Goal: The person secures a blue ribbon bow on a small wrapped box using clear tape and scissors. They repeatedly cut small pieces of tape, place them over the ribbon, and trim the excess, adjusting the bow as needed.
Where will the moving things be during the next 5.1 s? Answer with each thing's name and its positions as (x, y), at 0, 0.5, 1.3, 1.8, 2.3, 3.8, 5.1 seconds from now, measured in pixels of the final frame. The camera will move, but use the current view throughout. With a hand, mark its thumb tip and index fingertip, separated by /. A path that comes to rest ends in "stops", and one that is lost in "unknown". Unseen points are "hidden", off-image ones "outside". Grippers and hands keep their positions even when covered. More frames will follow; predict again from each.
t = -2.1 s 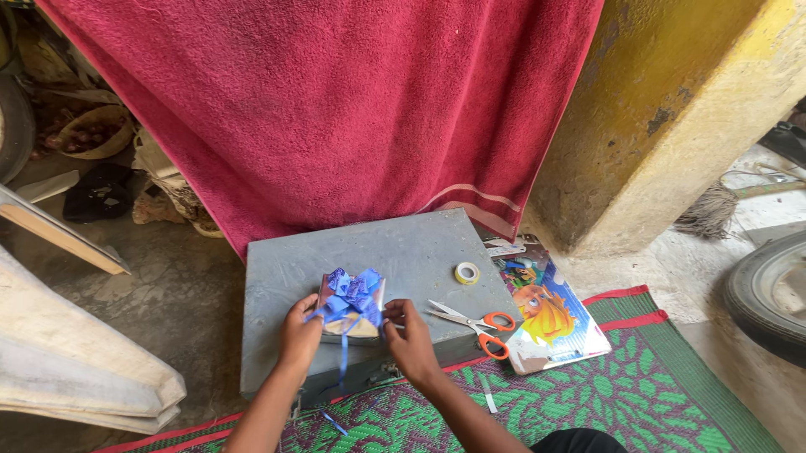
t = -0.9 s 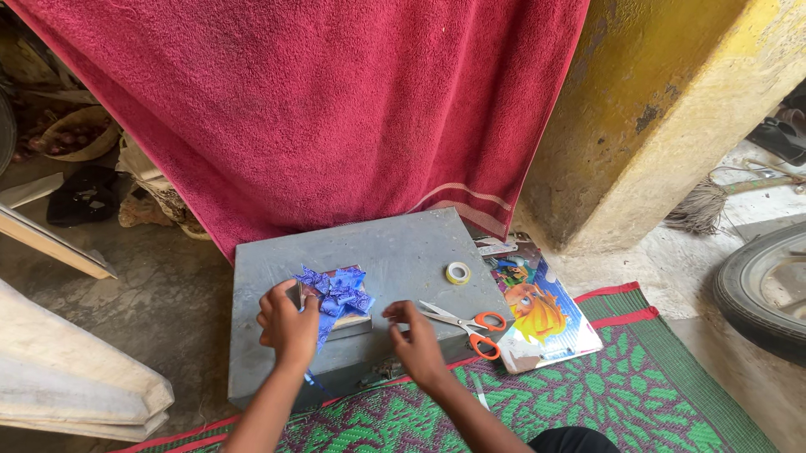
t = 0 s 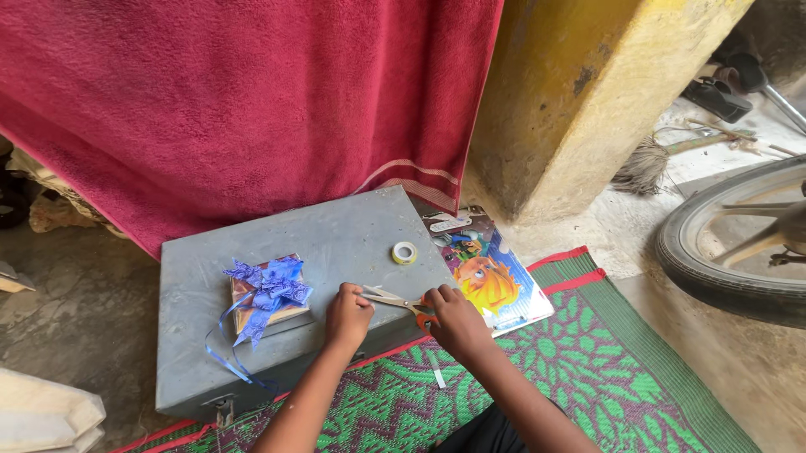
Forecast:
orange-handled scissors: (411, 307) (408, 307) (412, 311) (411, 324) (413, 322) (402, 331) (389, 306)
left hand: (370, 305)/(358, 290) (366, 296)/(350, 291) (364, 296)/(363, 297) (363, 298)/(360, 298) (357, 295)/(356, 298) (359, 303)/(362, 308) (355, 319)/(354, 323)
right hand: (430, 324)/(429, 300) (420, 324)/(430, 304) (426, 328)/(437, 310) (412, 333)/(431, 328) (420, 309)/(423, 346) (403, 344)/(421, 332) (407, 326)/(404, 292)

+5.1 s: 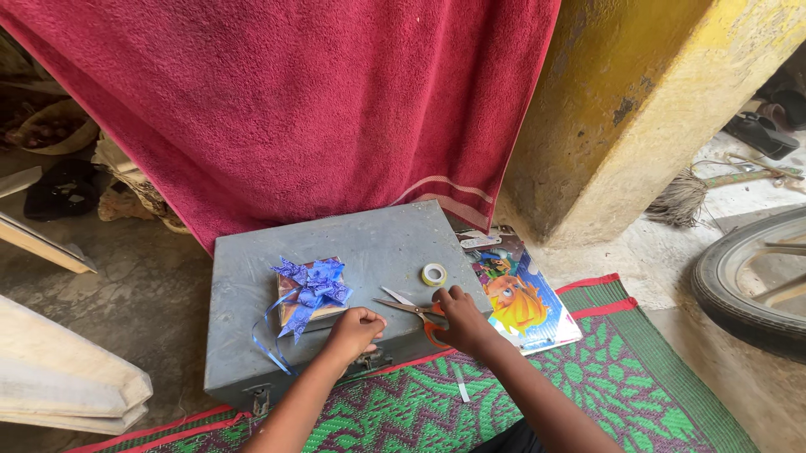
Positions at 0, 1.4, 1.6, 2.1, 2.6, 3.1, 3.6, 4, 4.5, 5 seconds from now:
left hand: (384, 322)/(382, 326) (350, 310)/(345, 306) (353, 312)/(348, 309) (339, 309)/(338, 310) stops
right hand: (435, 334)/(434, 300) (366, 310)/(365, 311) (363, 313)/(363, 313) (361, 298)/(354, 306) (357, 284)/(357, 282) (356, 288)/(352, 287) (355, 290)/(351, 289) (353, 292)/(351, 290) (343, 297)/(351, 289) (341, 302)/(353, 292)

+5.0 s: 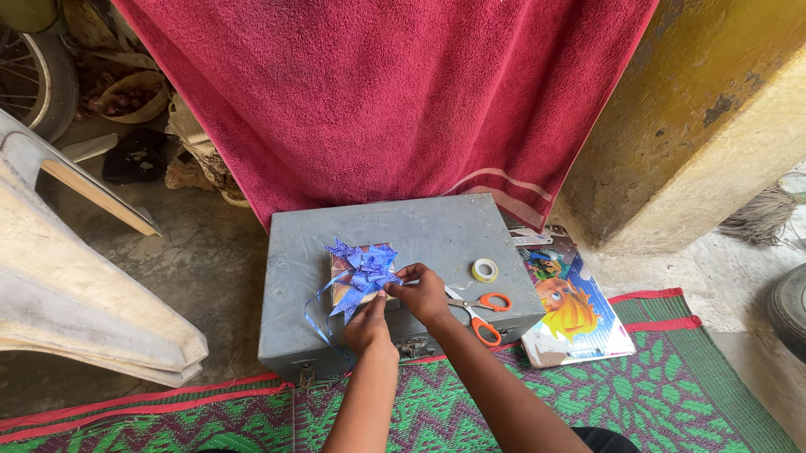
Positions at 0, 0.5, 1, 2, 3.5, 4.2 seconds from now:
left hand: (381, 293)/(381, 295) (369, 299)/(382, 298) (386, 320)/(385, 287) (383, 324)/(381, 289) (393, 329)/(382, 291) (380, 331)/(346, 311)
right hand: (388, 287)/(400, 278) (388, 286)/(401, 277) (392, 282)/(403, 275) (407, 289)/(403, 289) (403, 298)/(403, 293) (396, 299)/(397, 292)

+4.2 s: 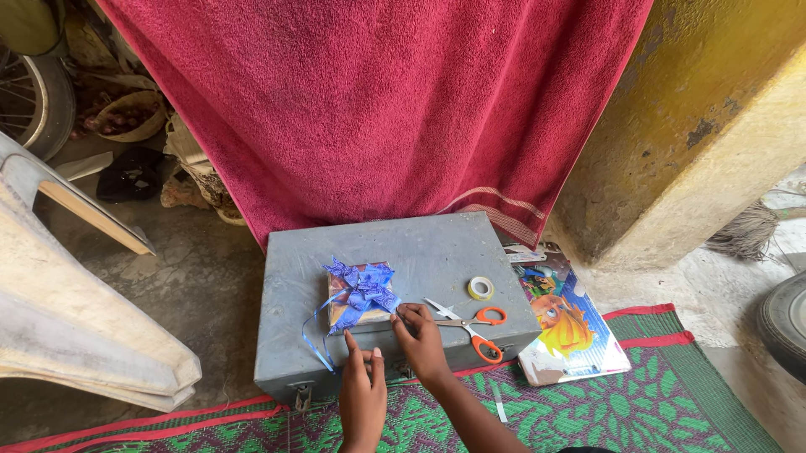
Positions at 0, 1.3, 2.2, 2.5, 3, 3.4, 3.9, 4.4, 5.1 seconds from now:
orange-handled scissors: (466, 325) (472, 359) (447, 354) (439, 355) (435, 357) (435, 360) (425, 359) (420, 350) (425, 344)
left hand: (379, 352)/(344, 332) (442, 362)/(433, 354) (442, 368)/(443, 370) (427, 369)/(432, 370) (422, 369)/(428, 373) (421, 373)/(428, 376) (411, 370)/(416, 373) (408, 361)/(415, 360) (407, 354)/(425, 356)
right hand: (394, 319)/(395, 312) (490, 297)/(481, 299) (517, 278)/(512, 292) (471, 300)/(476, 290) (471, 292)/(477, 290) (478, 284)/(484, 283) (478, 283)/(484, 282) (475, 293)/(481, 287) (420, 365)/(452, 345)

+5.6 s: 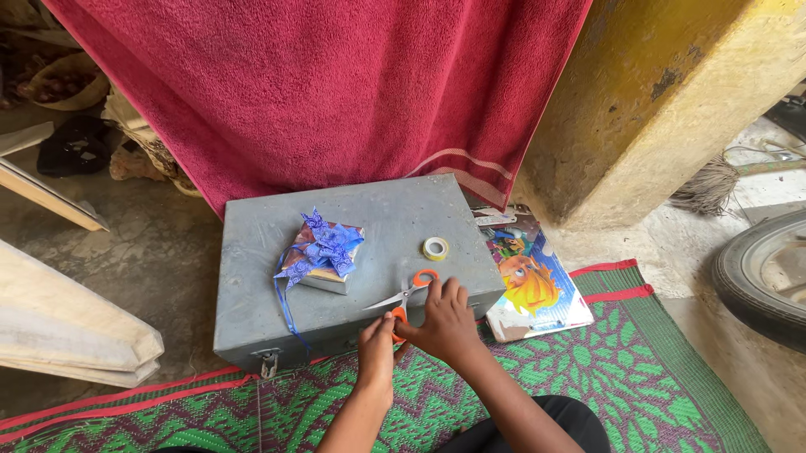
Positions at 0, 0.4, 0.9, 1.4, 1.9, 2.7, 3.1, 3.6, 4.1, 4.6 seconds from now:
orange-handled scissors: (405, 294) (404, 296) (411, 310) (418, 310) (418, 306) (423, 319) (423, 310) (404, 306) (397, 304) (397, 306)
left hand: (387, 316)/(404, 320) (385, 316)/(401, 319) (383, 317)/(391, 315) (392, 276)/(394, 266) (404, 272)/(394, 276) (387, 264)/(384, 265) (386, 267)/(387, 275) (375, 273)/(378, 294) stops
right hand: (395, 329)/(436, 285) (399, 334)/(428, 293) (406, 333)/(437, 311) (415, 322)/(438, 324) (414, 329)/(441, 319) (415, 336)/(443, 340) (419, 308)/(429, 348) (406, 304)/(411, 334) (395, 307)/(408, 338) (392, 311)/(406, 339)

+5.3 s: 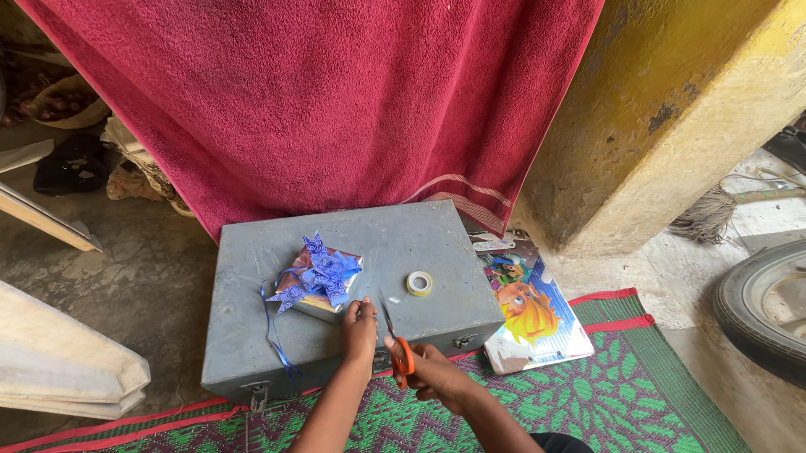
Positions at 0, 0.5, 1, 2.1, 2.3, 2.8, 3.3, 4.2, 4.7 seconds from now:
orange-handled scissors: (394, 338) (415, 332) (425, 319) (434, 316) stops
left hand: (367, 301)/(375, 315) (360, 304)/(369, 319) (356, 302)/(370, 317) (379, 312)/(377, 317) (380, 312)/(378, 317) (381, 308)/(381, 315) (379, 308)/(381, 313) (355, 327)/(350, 326) (358, 305)/(305, 299)
right hand: (387, 339)/(402, 370) (409, 355)/(444, 338) (444, 341)/(450, 305) (394, 327)/(394, 313) (393, 324)/(394, 313) (391, 318)/(394, 310) (392, 323)/(395, 315) (375, 307)/(376, 290) (367, 289)/(367, 290)

